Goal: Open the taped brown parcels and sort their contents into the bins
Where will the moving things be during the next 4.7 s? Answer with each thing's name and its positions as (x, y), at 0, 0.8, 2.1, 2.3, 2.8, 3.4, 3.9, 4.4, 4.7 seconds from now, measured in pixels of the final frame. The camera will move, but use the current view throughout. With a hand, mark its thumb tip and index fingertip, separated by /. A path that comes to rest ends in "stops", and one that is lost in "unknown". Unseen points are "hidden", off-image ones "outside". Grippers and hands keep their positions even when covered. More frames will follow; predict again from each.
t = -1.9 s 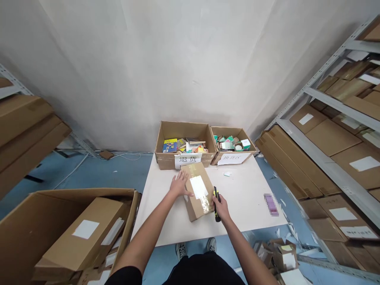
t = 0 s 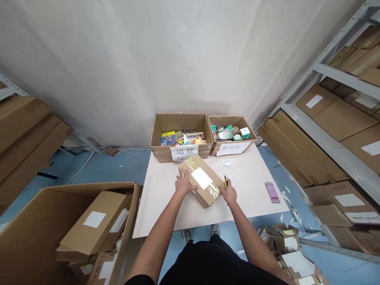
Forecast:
taped brown parcel: (201, 180) (207, 178) (206, 179) (206, 179) (208, 179) (205, 180) (207, 182) (215, 184) (215, 184)
black and yellow utility knife: (226, 185) (237, 181) (239, 189) (238, 191) (229, 167) (222, 170) (240, 190) (244, 184) (243, 182)
left hand: (199, 187)/(187, 169) (213, 182)/(207, 173) (213, 183)/(207, 174) (207, 182)/(201, 173) (209, 192)/(202, 186) (214, 197)/(204, 191) (211, 198)/(210, 178) (231, 190)/(218, 178) (231, 189)/(218, 178)
right hand: (220, 184)/(228, 179) (233, 174)/(231, 174) (234, 182)/(233, 183) (234, 182)/(234, 182) (222, 164)/(229, 162) (215, 176)/(220, 167) (238, 186)/(236, 180) (241, 182)/(238, 175) (239, 181)/(236, 174)

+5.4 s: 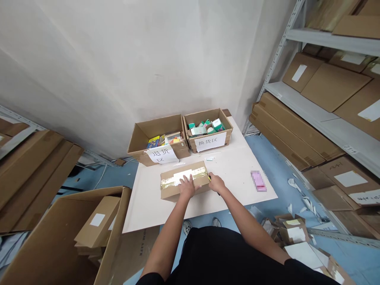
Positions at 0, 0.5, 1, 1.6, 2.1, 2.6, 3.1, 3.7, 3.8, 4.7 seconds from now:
taped brown parcel: (185, 180) (184, 183) (185, 182) (185, 180) (185, 180) (179, 181) (163, 184) (168, 187) (167, 184) (169, 191)
black and yellow utility knife: (213, 184) (213, 177) (212, 181) (222, 186) (230, 185) stops
left hand: (200, 184)/(190, 175) (200, 187)/(190, 176) (185, 184)/(177, 167) (182, 177)/(177, 170) (183, 177)/(177, 170) (176, 179)/(169, 174) (144, 188)/(146, 193) (158, 194)/(164, 188) (159, 193)/(164, 189) (163, 218)/(163, 198)
right hand: (210, 184)/(208, 177) (208, 178)/(214, 170) (204, 178)/(211, 171) (221, 181)/(223, 182) (230, 180)/(234, 177) (193, 176)/(203, 168) unknown

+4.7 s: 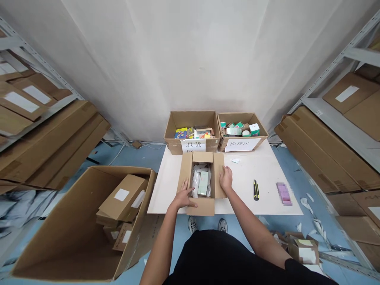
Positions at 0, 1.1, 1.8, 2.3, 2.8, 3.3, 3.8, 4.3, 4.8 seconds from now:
taped brown parcel: (201, 183) (203, 183) (200, 182) (199, 183) (196, 183) (177, 181) (168, 179) stops
small green and white product box: (203, 184) (202, 189) (198, 187) (197, 186) (191, 175) (213, 166) (211, 177) (211, 177) (213, 179)
left hand: (197, 207)/(194, 188) (198, 194)/(196, 191) (198, 195)/(196, 189) (196, 195)/(197, 193) (193, 192)/(197, 189) (172, 191)/(175, 191) (165, 187)/(165, 191) (208, 181)/(210, 178) (210, 176)/(214, 171)
right hand: (220, 174)/(222, 167) (198, 179)/(201, 171) (200, 183)/(199, 180) (199, 185)/(196, 182) (197, 173)/(193, 168) (221, 162)/(220, 159) (212, 182)/(210, 179) (216, 180)/(215, 174) (216, 180)/(214, 176)

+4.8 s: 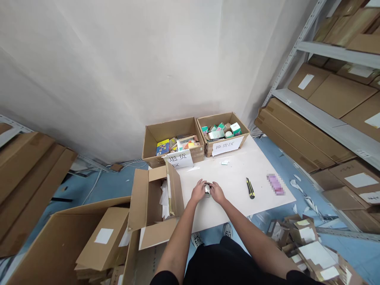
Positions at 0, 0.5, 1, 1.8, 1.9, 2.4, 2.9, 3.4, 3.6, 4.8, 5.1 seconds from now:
pale green bottle: (207, 189) (205, 187) (218, 169) (226, 170) (228, 170) (236, 170) (234, 177) (215, 183) (210, 183) (208, 186) hidden
left hand: (203, 188)/(206, 181) (204, 196)/(203, 183) (209, 186)/(202, 172) (232, 166)/(207, 148) (233, 165)/(208, 149) (243, 165)/(215, 150) (235, 170)/(214, 154) (211, 177)/(207, 165) (208, 179)/(207, 169) (201, 185)/(202, 183) (207, 187)/(206, 181)
right hand: (211, 190)/(208, 186) (204, 192)/(206, 186) (217, 163)/(221, 158) (227, 182)/(232, 153) (230, 183)/(232, 154) (237, 185)/(242, 156) (236, 188)/(236, 163) (222, 182)/(221, 174) (214, 188)/(214, 183) unknown

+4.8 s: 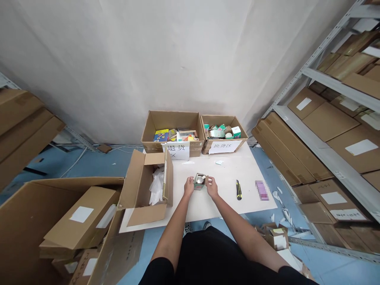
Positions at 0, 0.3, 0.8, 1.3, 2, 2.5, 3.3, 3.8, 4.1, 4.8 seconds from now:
small green and white product box: (199, 182) (198, 182) (200, 182) (199, 182) (201, 180) (216, 150) (241, 125) (241, 125) (244, 129) (244, 129)
left hand: (194, 178)/(195, 177) (199, 181)/(199, 176) (197, 183)/(198, 175) (197, 184)/(199, 178) (199, 184)/(197, 178) (216, 154)/(211, 149) (247, 128)/(242, 119) (237, 124)/(234, 116) (235, 128)/(231, 120) (144, 181)/(144, 170)

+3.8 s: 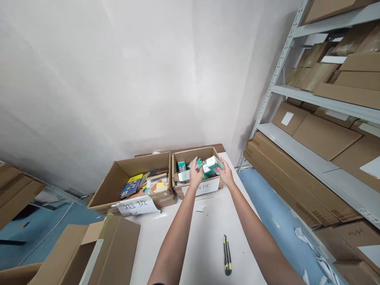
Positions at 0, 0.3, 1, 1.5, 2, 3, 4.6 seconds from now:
taped brown parcel: (95, 257) (95, 257) (95, 282) (121, 266) (132, 261) hidden hidden
left hand: (203, 167)/(198, 157) (192, 180)/(186, 169) outside/(46, 282) outside outside unknown
right hand: (218, 168)/(220, 158) (206, 180)/(207, 168) (72, 280)/(75, 257) outside outside unknown

